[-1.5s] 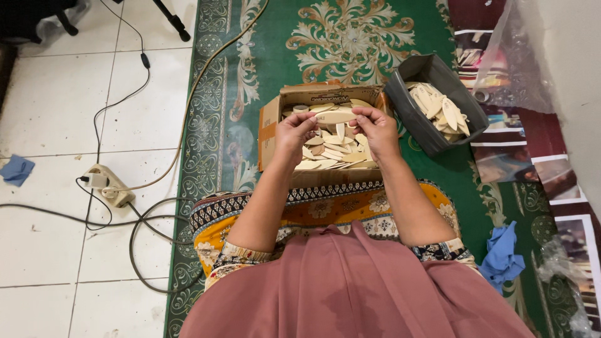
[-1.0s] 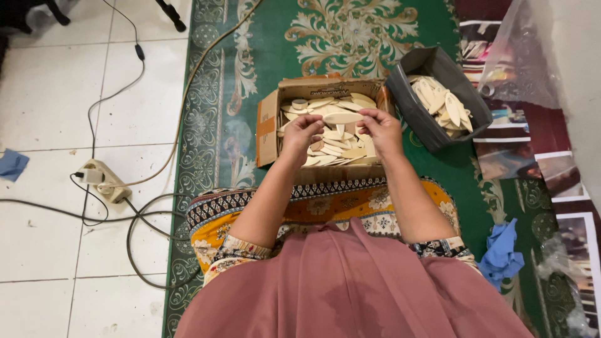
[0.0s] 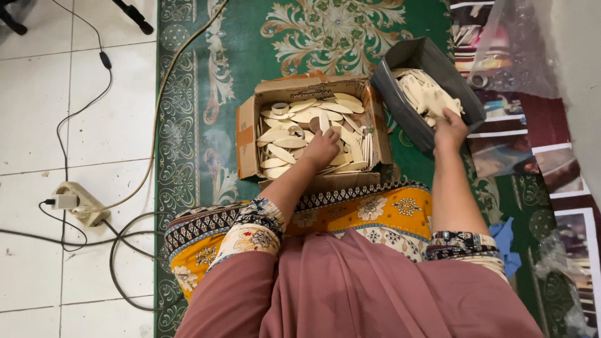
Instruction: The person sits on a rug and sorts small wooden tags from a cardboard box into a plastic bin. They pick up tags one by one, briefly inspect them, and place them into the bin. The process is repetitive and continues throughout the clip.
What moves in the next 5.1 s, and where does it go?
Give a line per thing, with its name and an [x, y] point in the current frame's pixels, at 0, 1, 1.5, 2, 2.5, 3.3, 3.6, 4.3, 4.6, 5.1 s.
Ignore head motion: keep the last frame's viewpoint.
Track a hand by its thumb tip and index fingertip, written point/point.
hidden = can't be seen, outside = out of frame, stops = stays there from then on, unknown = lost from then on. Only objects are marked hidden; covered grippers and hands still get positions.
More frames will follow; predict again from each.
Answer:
oval wooden tag: [324, 122] [322, 124] [321, 123] [319, 133] [322, 140] [317, 131] [318, 130] [395, 106] [440, 104] [435, 114]
left hand: [336, 153]/[335, 152] [330, 148]/[331, 147] [325, 145]/[328, 144] [321, 133]/[321, 130] [310, 142]/[311, 139] [302, 137]/[299, 127] [304, 137]/[300, 127] [308, 153]/[313, 142] [313, 151]/[319, 147] [316, 148]/[320, 148]
right hand: [441, 115]/[451, 107] [349, 142]/[349, 122] [338, 155]/[335, 140] [334, 154]/[330, 143] [334, 145]/[336, 136] [337, 128]/[334, 117] [338, 128]/[335, 117] [407, 117]/[412, 110] [443, 116]/[454, 111] [402, 125]/[424, 106]

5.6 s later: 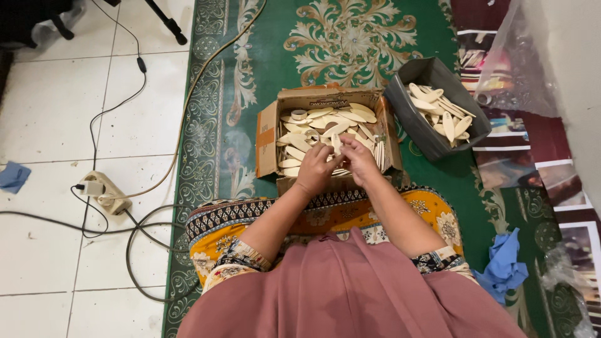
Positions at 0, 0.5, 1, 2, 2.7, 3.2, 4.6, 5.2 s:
oval wooden tag: [336, 144] [330, 150] [326, 143] [321, 143] [316, 139] [326, 141] [449, 128] [449, 129]
left hand: [339, 156]/[343, 156] [317, 140]/[321, 137] [311, 135]/[313, 131] [307, 136]/[307, 131] [295, 138]/[294, 134] [307, 138]/[308, 135] [317, 158]/[319, 157] [318, 152]/[322, 147]
right hand: [343, 145]/[342, 136] [336, 151]/[332, 136] [341, 135]/[342, 128] [335, 139]/[334, 135] [352, 140]/[350, 144] [347, 135]/[342, 131] [456, 142]/[462, 133] [393, 147]/[396, 130]

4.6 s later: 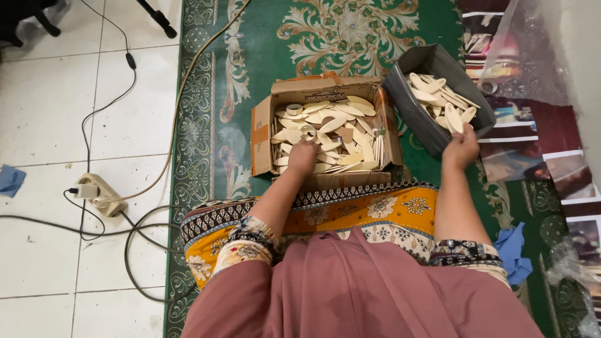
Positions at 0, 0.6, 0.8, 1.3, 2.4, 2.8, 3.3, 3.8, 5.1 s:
oval wooden tag: [329, 146] [333, 144] [334, 138] [337, 124] [340, 121] [444, 115] [449, 117] [448, 114] hidden
left hand: [316, 152]/[319, 151] [317, 146]/[321, 141] [317, 141]/[323, 136] [314, 127]/[314, 121] [314, 127]/[315, 122] [319, 141]/[320, 138] [331, 146]/[335, 147] [328, 146]/[324, 149] [289, 142]/[288, 137]
right hand: [461, 132]/[467, 123] [394, 140]/[398, 121] [350, 141]/[347, 128] [357, 123]/[354, 114] [364, 121]/[363, 113] [452, 126]/[459, 119] [452, 133]/[454, 130] [429, 132]/[436, 121] [356, 147]/[364, 137]

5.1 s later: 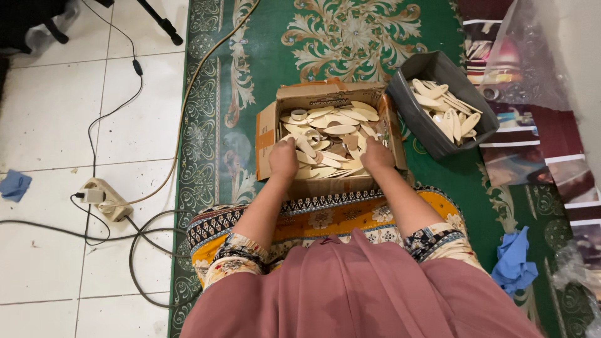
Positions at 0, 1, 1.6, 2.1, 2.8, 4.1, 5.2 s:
oval wooden tag: hidden hidden hidden [339, 135] [321, 145] [330, 143] [448, 121]
left hand: [292, 151]/[292, 145] [301, 153]/[303, 153] [296, 154]/[286, 144] [312, 153]/[312, 153] [308, 146]/[311, 136] [309, 140]/[312, 133] [367, 158]/[364, 155]
right hand: [360, 156]/[368, 145] [376, 143]/[371, 137] [372, 137]/[369, 132] [352, 144]/[348, 137] [343, 144]/[335, 136] [354, 132]/[353, 126] [429, 140]/[438, 129]

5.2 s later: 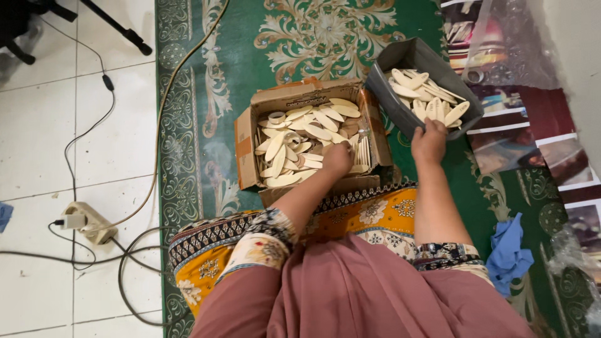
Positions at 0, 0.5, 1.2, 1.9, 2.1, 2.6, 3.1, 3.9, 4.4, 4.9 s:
oval wooden tag: [352, 141] [352, 143] [317, 141] [302, 145] [303, 145] [342, 132] [431, 112] [429, 118] stops
left hand: [354, 153]/[351, 150] [351, 155]/[348, 153] [312, 138]/[305, 131] [292, 139]/[289, 126] [293, 140]/[290, 127] [293, 144]/[293, 133] [304, 161]/[307, 157] [307, 158]/[309, 157] [311, 151]/[315, 148] [305, 154]/[309, 148]
right hand: [417, 129]/[425, 117] [410, 136]/[421, 124] [340, 137]/[340, 128] [336, 124]/[332, 117] [336, 124]/[332, 117] [368, 124]/[369, 117] [438, 126]/[447, 120] [408, 135]/[419, 123] [349, 139]/[351, 127] [332, 145]/[328, 139]

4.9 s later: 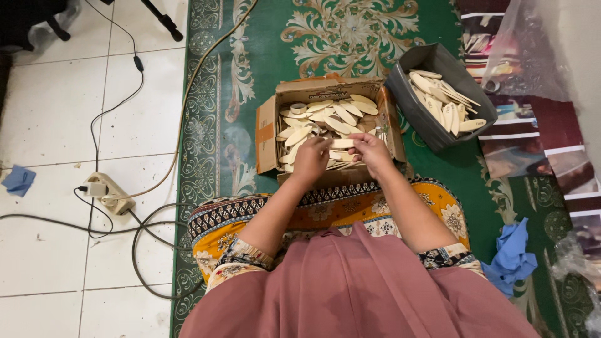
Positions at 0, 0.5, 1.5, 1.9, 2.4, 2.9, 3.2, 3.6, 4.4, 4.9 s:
oval wooden tag: [342, 144] [339, 135] [341, 133] [416, 113] [449, 121] [446, 117] stops
oval wooden tag: hidden hidden hidden [351, 158] [353, 156] [354, 155] [327, 154] [325, 152] [306, 151] [300, 156]
left hand: [328, 148]/[333, 142] [320, 136]/[321, 125] [320, 136]/[321, 129] [344, 165]/[347, 163] [347, 169]/[350, 169] [340, 163]/[343, 159] [330, 150]/[330, 141] [321, 139]/[323, 137] [291, 148]/[295, 144] [282, 145]/[287, 142]
right hand: [355, 141]/[351, 135] [357, 134]/[353, 125] [359, 133]/[354, 124] [424, 127]/[434, 115] [454, 132]/[459, 122] [433, 136]/[439, 126] [421, 134]/[436, 116] [373, 134]/[376, 116] [322, 159]/[318, 155] [301, 154]/[292, 139]

